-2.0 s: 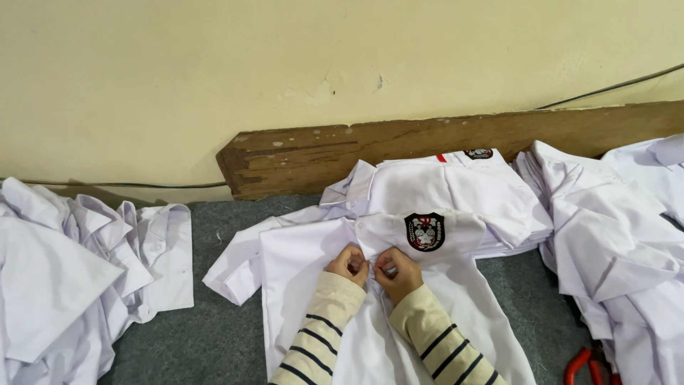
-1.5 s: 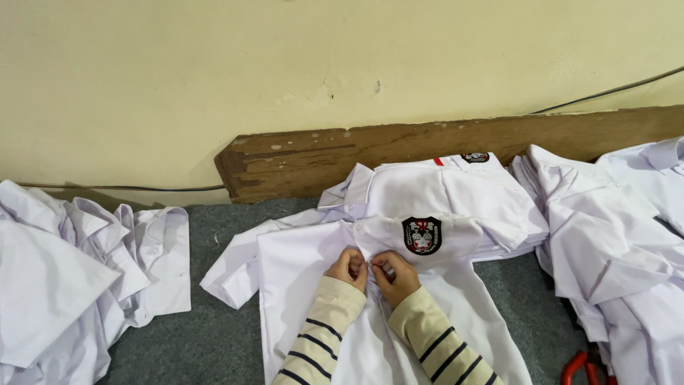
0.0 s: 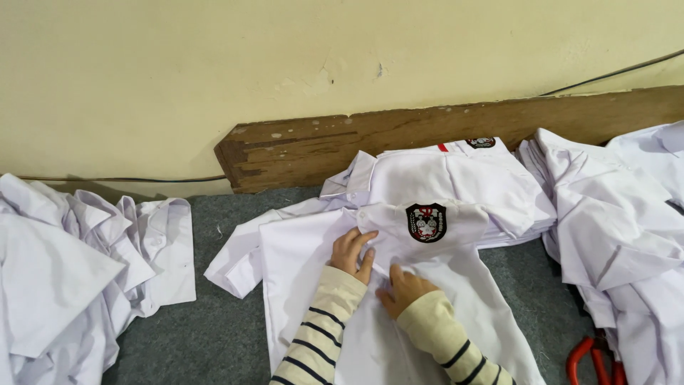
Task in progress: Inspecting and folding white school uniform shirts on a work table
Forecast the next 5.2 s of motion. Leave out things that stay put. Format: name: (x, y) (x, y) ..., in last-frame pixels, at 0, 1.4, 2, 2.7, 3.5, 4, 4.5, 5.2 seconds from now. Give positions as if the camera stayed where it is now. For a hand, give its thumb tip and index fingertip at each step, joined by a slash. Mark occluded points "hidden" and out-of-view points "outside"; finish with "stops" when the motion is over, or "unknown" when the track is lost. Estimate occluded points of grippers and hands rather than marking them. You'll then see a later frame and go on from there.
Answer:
left hand: (372, 250)/(372, 232) (363, 249)/(352, 220) (390, 308)/(376, 299) (391, 303)/(387, 300) (391, 306)/(388, 301) (389, 303)/(389, 298) (393, 300)/(387, 296) (391, 296)/(385, 291)
right hand: (380, 288)/(396, 284) (400, 310)/(401, 307) (398, 295)/(399, 295) (394, 308)/(395, 301) (399, 304)/(394, 303) (390, 311)/(392, 305) (389, 310)/(397, 303) (391, 311)/(397, 299)

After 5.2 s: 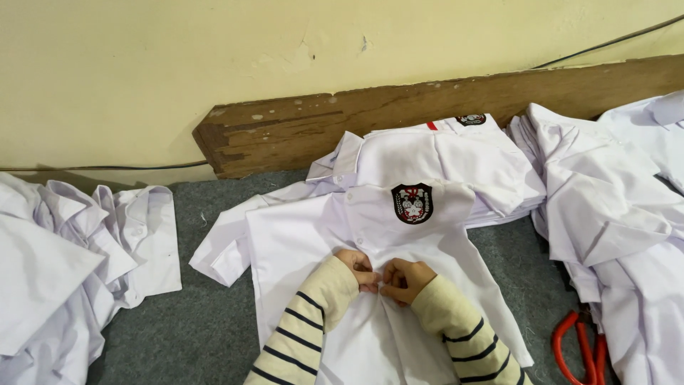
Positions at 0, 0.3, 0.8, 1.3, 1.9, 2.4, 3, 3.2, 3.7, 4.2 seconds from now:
white short-sleeved uniform shirt with pocket badge: (364, 242) (365, 242) (365, 242) (366, 243) (366, 243) (366, 243) (368, 236) (373, 238) (376, 261) (375, 265)
left hand: (382, 279)/(376, 274) (381, 280)/(376, 273) (383, 284)/(377, 277) (380, 283)/(376, 276) (379, 284)/(374, 277) (381, 284)/(378, 275) (381, 269)/(373, 262) (374, 276)/(367, 261) outside/(282, 383) outside
right hand: (382, 294)/(388, 282) (385, 293)/(388, 286) (385, 293)/(384, 289) (384, 292)/(385, 288) (381, 287)/(383, 291) (386, 284)/(386, 288) (382, 285)/(392, 286) (390, 354)/(394, 314) outside (526, 382)/(522, 360)

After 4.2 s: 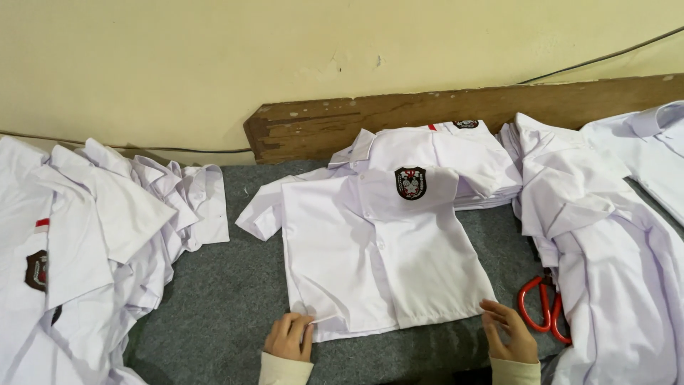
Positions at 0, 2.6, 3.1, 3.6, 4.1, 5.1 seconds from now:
white short-sleeved uniform shirt with pocket badge: (377, 230) (363, 289) (362, 290) (362, 288) (364, 289) (373, 306)
left hand: (310, 325)/(310, 320) (228, 334)/(210, 332) (221, 299)/(189, 306) (219, 302)/(189, 296) (209, 304)/(202, 291) (215, 328)/(196, 313)
right hand: (486, 316)/(486, 302) (506, 328)/(511, 317) (506, 256)/(518, 256) (503, 257)/(519, 247) (533, 261)/(534, 260) (547, 300)/(575, 284)

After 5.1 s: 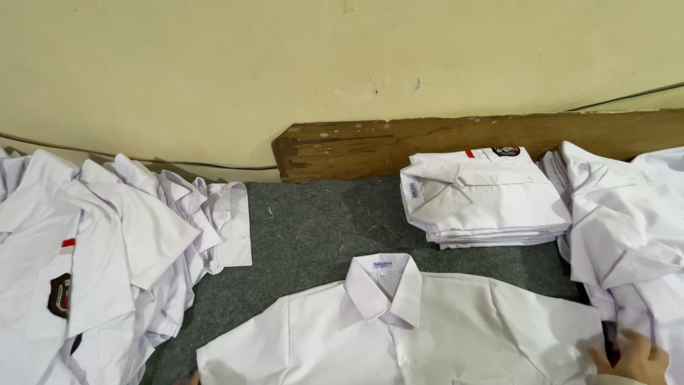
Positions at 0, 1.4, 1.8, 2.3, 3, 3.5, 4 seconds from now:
white short-sleeved uniform shirt with pocket badge: (398, 342) (376, 334) stops
left hand: (231, 358)/(212, 340) (341, 275)/(339, 270) (340, 271)/(336, 271) (342, 273)/(342, 263) stops
right hand: (590, 349)/(625, 334) (357, 260)/(363, 258) (358, 260)/(364, 258) (356, 261)/(363, 258) (358, 262)/(364, 259) stops

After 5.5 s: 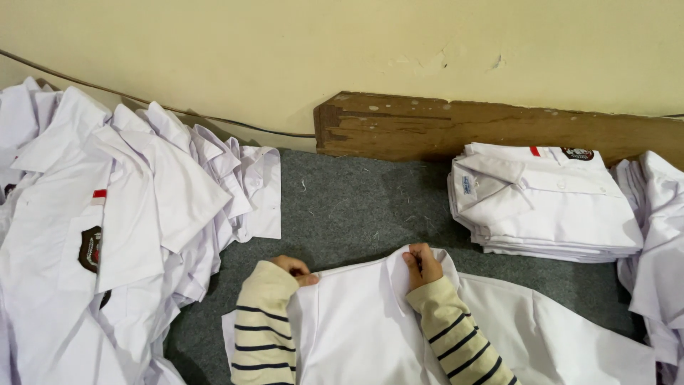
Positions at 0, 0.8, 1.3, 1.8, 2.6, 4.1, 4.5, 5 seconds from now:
white short-sleeved uniform shirt with pocket badge: (411, 336) (426, 345) (427, 345) (434, 339) (432, 339) (429, 329) (428, 327) (430, 323)
left hand: (316, 277)/(311, 277) (353, 277)/(355, 267) (453, 263)/(436, 259) (449, 266)/(443, 260) (440, 263)/(440, 250) stops
right hand: (406, 253)/(410, 252) (421, 245)/(420, 235) (459, 274)/(463, 267) (461, 268)/(467, 266) (456, 271)/(453, 260) (439, 275)/(441, 252) stops

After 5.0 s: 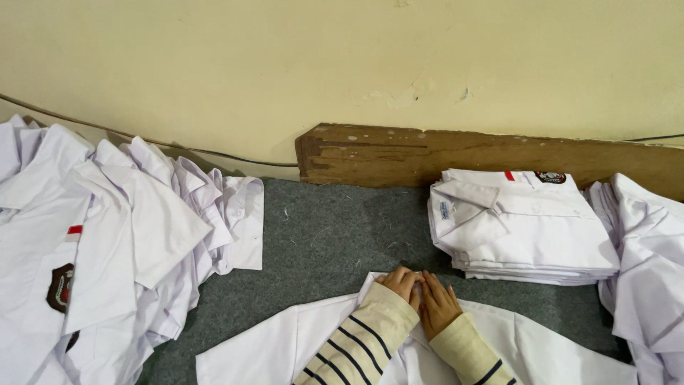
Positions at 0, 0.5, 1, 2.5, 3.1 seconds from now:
white short-sleeved uniform shirt with pocket badge: (411, 353) (411, 351) (412, 352) (413, 354) (403, 380)
left hand: (415, 290)/(421, 279) (415, 291)/(421, 280) (415, 292)/(421, 280) (418, 289)/(423, 279) (329, 287)/(330, 277)
right hand: (422, 300)/(421, 279) (422, 301)/(421, 277) (423, 302)/(421, 279) (419, 299)/(420, 274) (461, 286)/(460, 275)

